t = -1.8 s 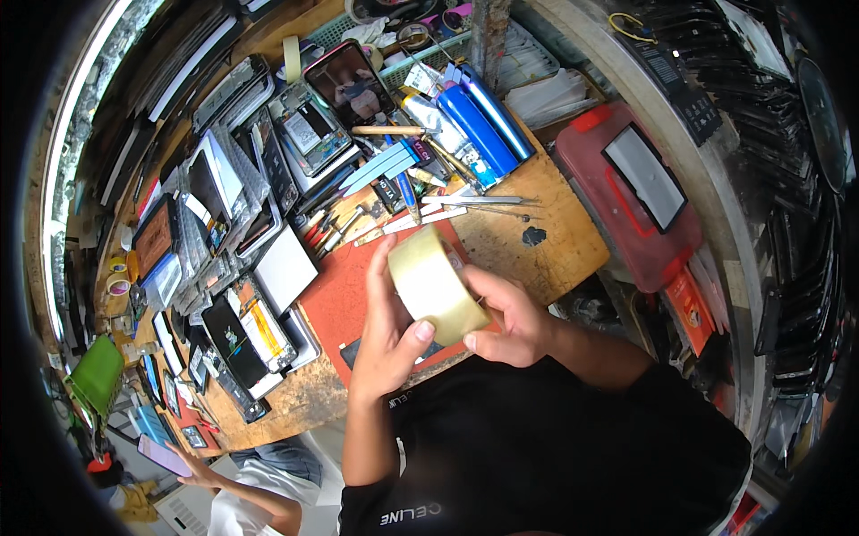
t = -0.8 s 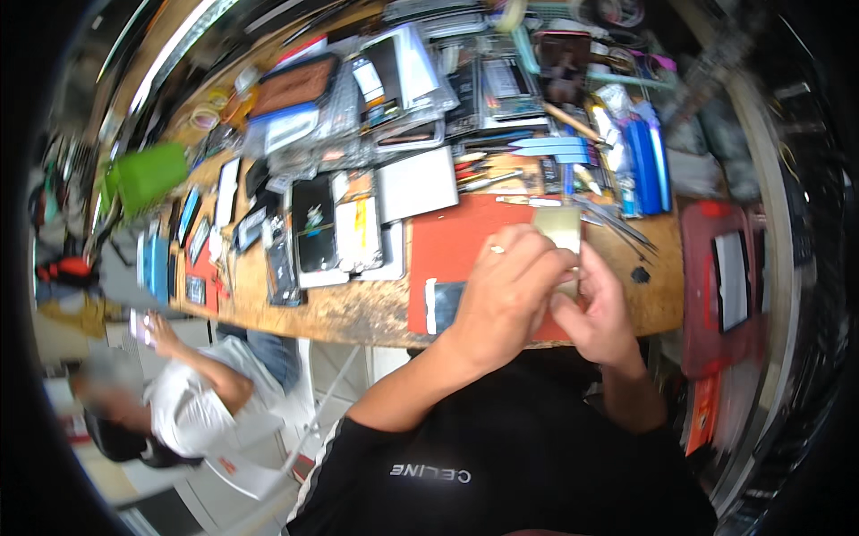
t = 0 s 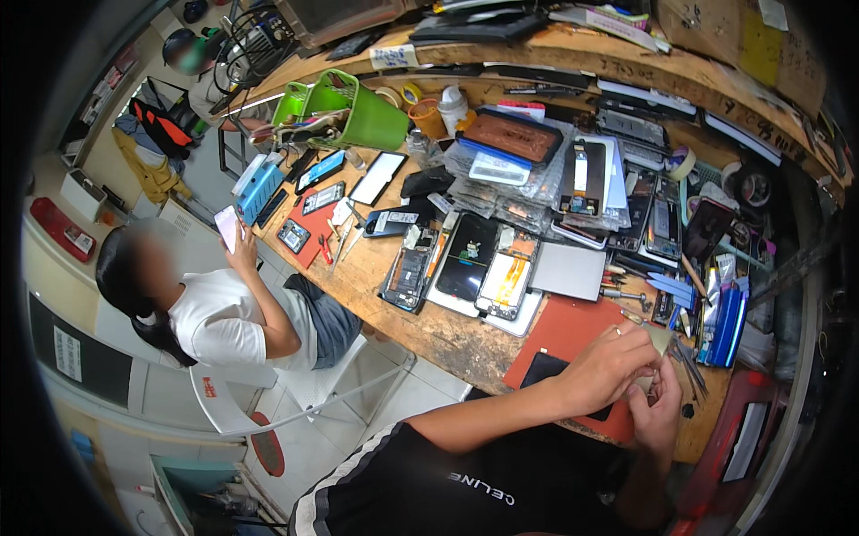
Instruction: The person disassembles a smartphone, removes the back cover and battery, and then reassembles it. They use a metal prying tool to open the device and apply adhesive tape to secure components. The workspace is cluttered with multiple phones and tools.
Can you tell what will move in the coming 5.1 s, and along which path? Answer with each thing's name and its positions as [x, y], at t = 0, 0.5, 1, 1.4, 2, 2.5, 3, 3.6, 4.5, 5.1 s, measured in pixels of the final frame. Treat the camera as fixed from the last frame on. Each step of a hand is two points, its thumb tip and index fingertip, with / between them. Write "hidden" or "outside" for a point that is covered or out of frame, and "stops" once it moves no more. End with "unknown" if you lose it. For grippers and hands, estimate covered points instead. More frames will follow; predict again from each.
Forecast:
roll of clear packing tape: [654, 351] [650, 377] [647, 374] [638, 356] [645, 354] [646, 355] [637, 383] [635, 428] [698, 438] [693, 441]
left hand: [649, 372]/[652, 363] [639, 368]/[649, 354] [657, 345]/[660, 337] [637, 331]/[648, 321] [651, 331]/[649, 324] [646, 322]/[650, 323] [651, 390]/[633, 296] [555, 349]/[551, 355] [464, 344]/[449, 322] [421, 339]/[419, 322]
right hand: [631, 387]/[647, 343] [631, 386]/[647, 340] [631, 380]/[645, 343] [625, 384]/[645, 346] [644, 366]/[651, 336] [648, 360]/[659, 346] [638, 393]/[657, 375] [638, 453]/[665, 396] [694, 454]/[707, 414] [687, 455]/[702, 415]

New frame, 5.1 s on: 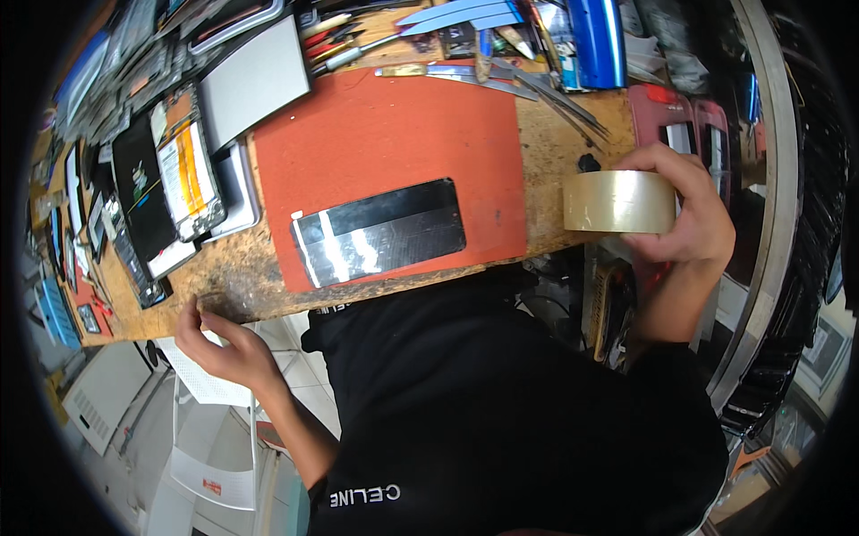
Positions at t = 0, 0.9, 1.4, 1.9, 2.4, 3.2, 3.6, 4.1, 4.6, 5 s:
roll of clear packing tape: [619, 202] [610, 214] [595, 218] [608, 216] stops
small metal razor blade: hidden hidden hidden hidden hidden [338, 243] [341, 244] [332, 245] [334, 282] [342, 263]
left hand: [201, 311]/[184, 296] [314, 312]/[243, 272] [373, 288]/[316, 230] [468, 353]/[461, 290] unknown
right hand: [629, 239]/[623, 175] [614, 256]/[612, 182] [602, 290]/[635, 238] [550, 103]/[559, 84] [563, 93]/[564, 77] [343, 265]/[329, 236] [341, 257]/[325, 234] [333, 258]/[319, 235] [345, 288]/[321, 272] [354, 266]/[328, 247]

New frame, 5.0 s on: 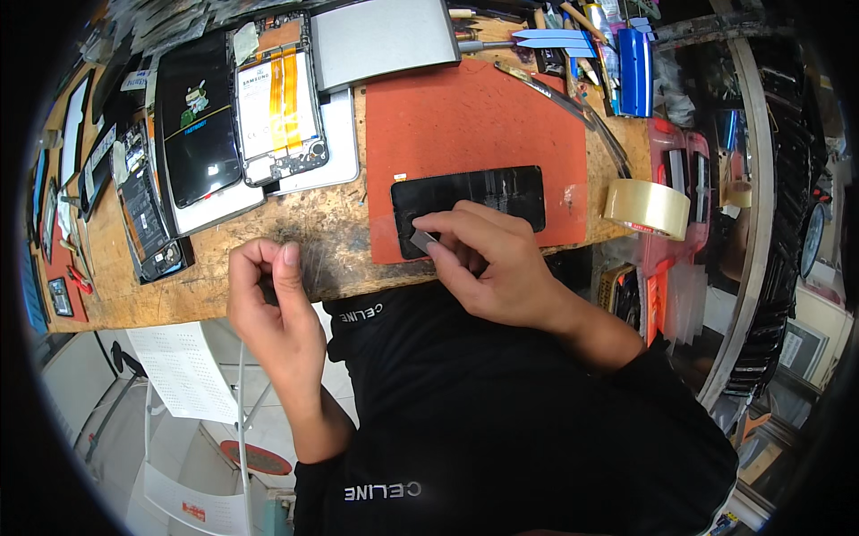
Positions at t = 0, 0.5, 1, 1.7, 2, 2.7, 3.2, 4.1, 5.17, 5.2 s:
roll of clear packing tape: [647, 208] [647, 208] [647, 208] [647, 208] [647, 208] [647, 215] [634, 258] [633, 233] [657, 226] [656, 226]
small metal razor blade: [423, 241] [410, 221] [485, 199] [544, 195] [541, 193] [490, 111] stops
cracked black phone screen: [468, 201] [468, 201] [468, 201] [468, 201] [468, 201] [513, 202] [486, 220] [505, 213] stops
left hand: [287, 243]/[286, 262] [221, 280]/[212, 272] [211, 244]/[204, 240] [407, 318]/[412, 311] [490, 274]/[513, 254] [515, 175]/[511, 164] [508, 209]/[499, 186] [259, 279]/[269, 278] [312, 229]/[267, 215] [302, 232]/[262, 218]
right hand: [441, 243]/[422, 220] [430, 237]/[425, 227] [490, 213]/[498, 216] [538, 216]/[549, 206] [536, 212]/[549, 206] [675, 208]/[657, 193] [657, 265]/[649, 259] [644, 272]/[646, 220] [673, 235]/[668, 207] [671, 236]/[667, 207]

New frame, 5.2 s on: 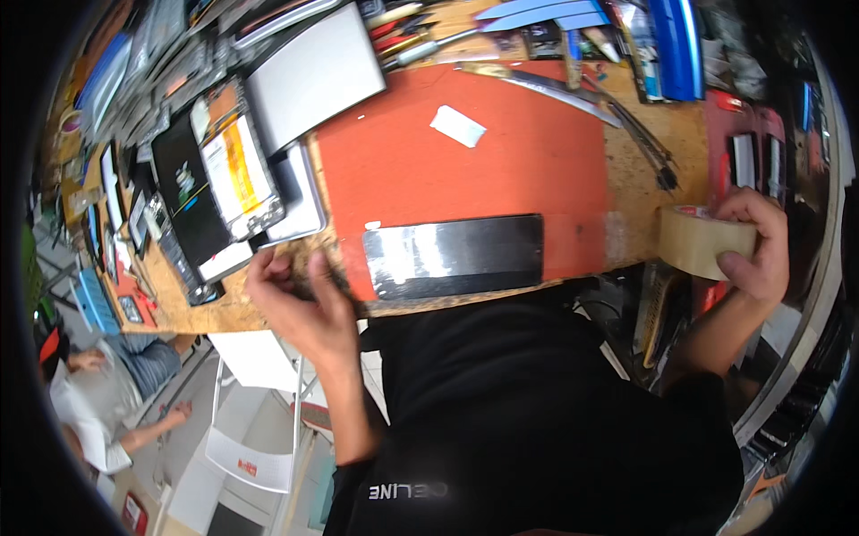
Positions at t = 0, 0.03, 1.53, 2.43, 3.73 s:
small metal razor blade: [458, 126] [458, 126] [458, 108] [381, 225] [384, 233]
left hand: [313, 254]/[271, 250] [305, 258]/[268, 251] [355, 228]/[337, 222] [349, 230]/[344, 236] [349, 230]/[345, 235]
right hand: [721, 262]/[723, 219] [719, 262]/[722, 220] [461, 114]/[471, 102] [389, 235]/[394, 223] [389, 235]/[390, 224]

